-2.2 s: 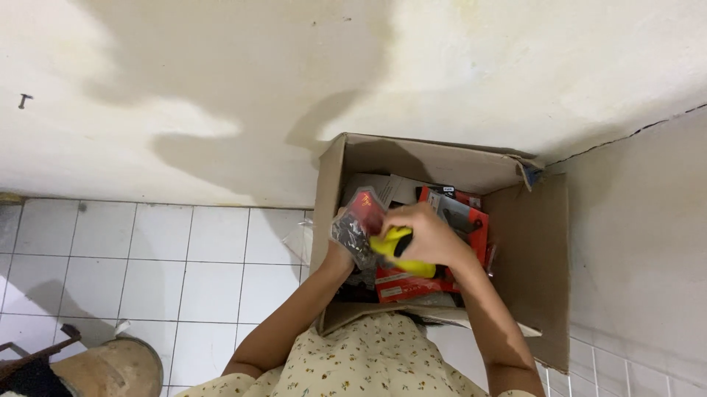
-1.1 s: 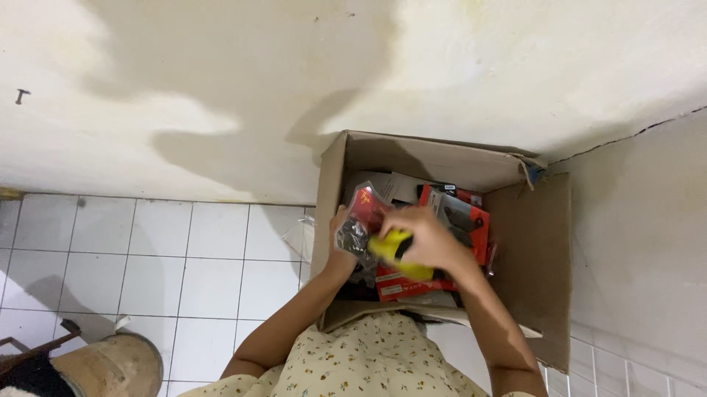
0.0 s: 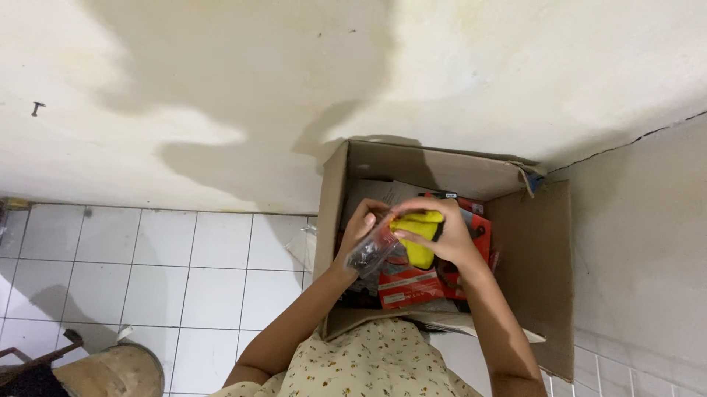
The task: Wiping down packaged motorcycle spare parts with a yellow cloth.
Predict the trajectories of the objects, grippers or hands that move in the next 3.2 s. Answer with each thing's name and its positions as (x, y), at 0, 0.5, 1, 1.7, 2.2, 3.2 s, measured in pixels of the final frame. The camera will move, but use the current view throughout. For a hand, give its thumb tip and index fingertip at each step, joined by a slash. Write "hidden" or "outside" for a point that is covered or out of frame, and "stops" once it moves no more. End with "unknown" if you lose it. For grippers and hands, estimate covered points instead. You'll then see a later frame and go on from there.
yellow cloth with black trim: (419, 235) (454, 210) (413, 239) (417, 230) (429, 218) (417, 223)
blister pack of pink rollers: (373, 245) (382, 208) (382, 236) (396, 241) (400, 232) (386, 218)
left hand: (375, 215)/(390, 205) (387, 222)/(365, 215) (403, 247)/(383, 234) (417, 254)/(395, 239) (410, 249)/(388, 235) (396, 232)/(390, 205)
right hand: (394, 234)/(397, 212) (443, 190)/(455, 179) (394, 225)/(388, 221) (400, 221)/(407, 211) (424, 185)/(433, 202) (412, 191)/(420, 197)

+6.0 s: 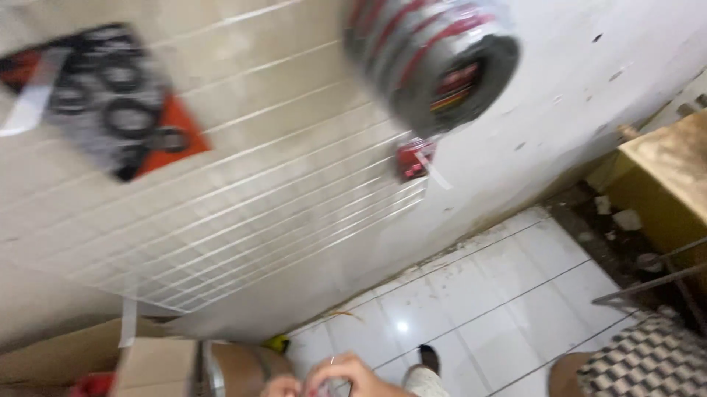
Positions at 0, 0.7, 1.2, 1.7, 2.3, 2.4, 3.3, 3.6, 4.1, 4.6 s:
blister pack of pink rollers: (320, 391) (477, 238) (396, 162) (407, 91) hidden hidden hidden hidden hidden hidden
blister pack of gray rollers: hidden hidden hidden hidden hidden hidden hidden hidden (195, 39) (201, 75)
left hand: (299, 383)/(299, 388) (464, 240)/(461, 234) (392, 172)/(377, 159) (369, 151)/(367, 144) (240, 129)/(243, 133) (202, 125)/(202, 125) (21, 131)/(33, 137) (47, 135)/(39, 122) (149, 74)/(146, 80) (210, 92)/(208, 98)
right hand: outside/(323, 389) (475, 236)/(487, 225) (409, 151)/(426, 133) (450, 151)/(460, 155) (381, 187)/(374, 201) (336, 169)/(337, 171) (66, 18)/(75, 9) outside outside outside

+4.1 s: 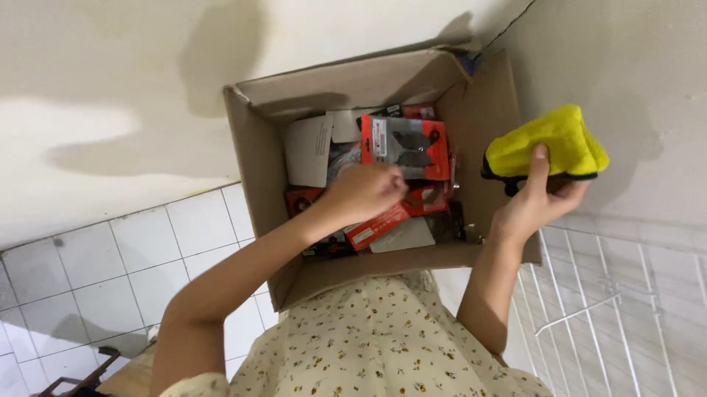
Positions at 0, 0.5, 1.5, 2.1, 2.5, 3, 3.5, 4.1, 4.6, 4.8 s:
yellow cloth with black trim: (544, 149) (547, 155) (349, 206) (351, 200) (338, 225) (342, 217) (337, 212) (354, 208) (340, 210) (332, 232)
blister pack of gray rollers: (456, 171) (448, 170) (327, 178) (342, 203) (332, 225) (319, 214) (332, 210) (330, 205) (329, 202) (325, 201)
left hand: (397, 190)/(393, 190) (447, 184)/(442, 186) (344, 211)/(333, 182) (340, 214)/(345, 191) (307, 190)/(346, 194) (290, 178)/(310, 220) (308, 188)/(342, 211) (296, 183)/(324, 218) (294, 184)/(316, 189) (291, 185)/(322, 197)
right hand: (542, 151)/(570, 144) (526, 148)/(553, 158) (368, 187)/(374, 181) (372, 188)/(371, 168) (377, 230)/(359, 213) (380, 226)/(359, 221) (375, 218)/(351, 205) (390, 211)/(372, 201) (384, 211)/(365, 203) (375, 230)/(357, 226)

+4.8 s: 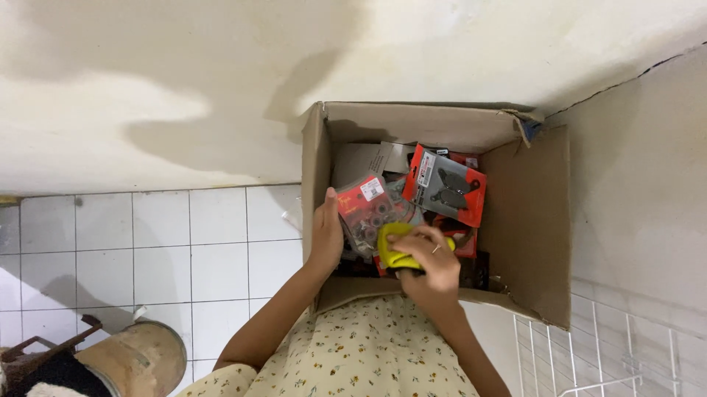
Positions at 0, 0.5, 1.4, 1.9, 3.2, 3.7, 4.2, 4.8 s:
yellow cloth with black trim: (402, 247) (441, 223) (414, 239) (404, 237) (396, 240) (394, 242) (383, 239) (390, 235)
blister pack of gray rollers: (368, 214) (373, 236) (372, 236) (369, 235) (370, 241) (373, 247) stops
left hand: (337, 191)/(357, 209) (357, 198)/(363, 214) (348, 198)/(351, 234) (345, 200)/(358, 233) (357, 205)/(358, 238) (364, 203)/(359, 240) (363, 206)/(365, 236) (362, 203)/(365, 236)
right hand: (406, 254)/(394, 246) (452, 220)/(463, 204) (406, 215)/(410, 217) (397, 220)/(404, 211) (400, 247)/(386, 223) (393, 253)/(383, 228) (383, 245)/(374, 219) (389, 243)/(377, 222)

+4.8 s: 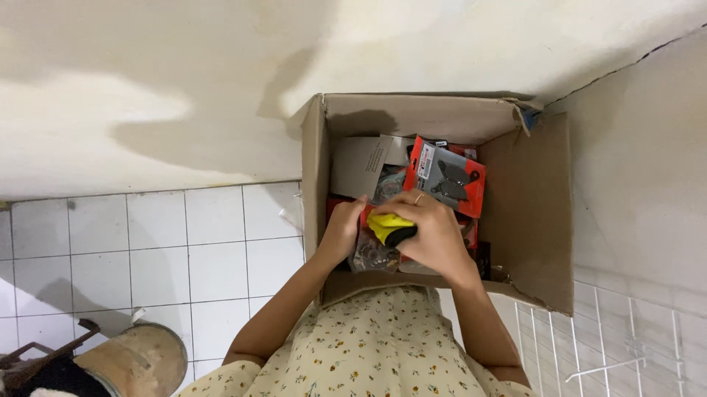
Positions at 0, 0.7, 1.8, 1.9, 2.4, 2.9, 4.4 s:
yellow cloth with black trim: (390, 226) (389, 249) (388, 239) (399, 236) (393, 240) (392, 251) (385, 258)
blister pack of gray rollers: (373, 239) (372, 230) (361, 204) (365, 210) (358, 216) stops
left hand: (361, 195)/(364, 228) (359, 194)/(354, 234) (330, 180)/(337, 192) (330, 183)/(348, 220) (329, 184)/(337, 220) stops
right hand: (389, 234)/(377, 212) (388, 263)/(360, 243) (384, 236)/(379, 227) (391, 236)/(388, 223) (383, 234)/(382, 226) (382, 248)/(382, 237) (375, 254)/(375, 248)

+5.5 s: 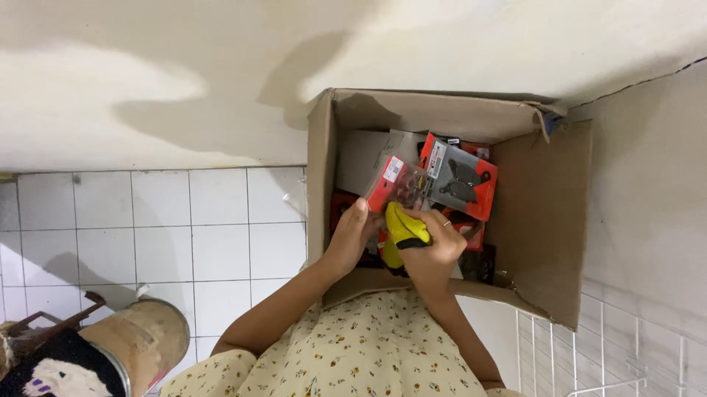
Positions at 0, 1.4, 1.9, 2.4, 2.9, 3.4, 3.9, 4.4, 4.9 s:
yellow cloth with black trim: (403, 232) (415, 210) (421, 215) (441, 226) (415, 249) (429, 245) (406, 232) (403, 245) (410, 229)
blister pack of gray rollers: (398, 189) (391, 198) (399, 195) (392, 211) (374, 217) (379, 215) (380, 220) (383, 230) (383, 217)
left hand: (366, 197)/(388, 186) (381, 220)/(393, 185) (384, 220)/(398, 187) (366, 214)/(389, 211) (337, 189)/(351, 229) (342, 185)/(355, 220) (351, 182)/(356, 227) (366, 194)/(361, 236) (353, 187)/(359, 225)
right hand: (396, 217)/(403, 209) (409, 190)/(423, 178) (417, 195)/(432, 183) (432, 202)/(434, 188) (410, 234)/(408, 216) (419, 235)/(423, 220) (404, 233)/(397, 210) (396, 248)/(379, 237) (399, 250)/(369, 240)

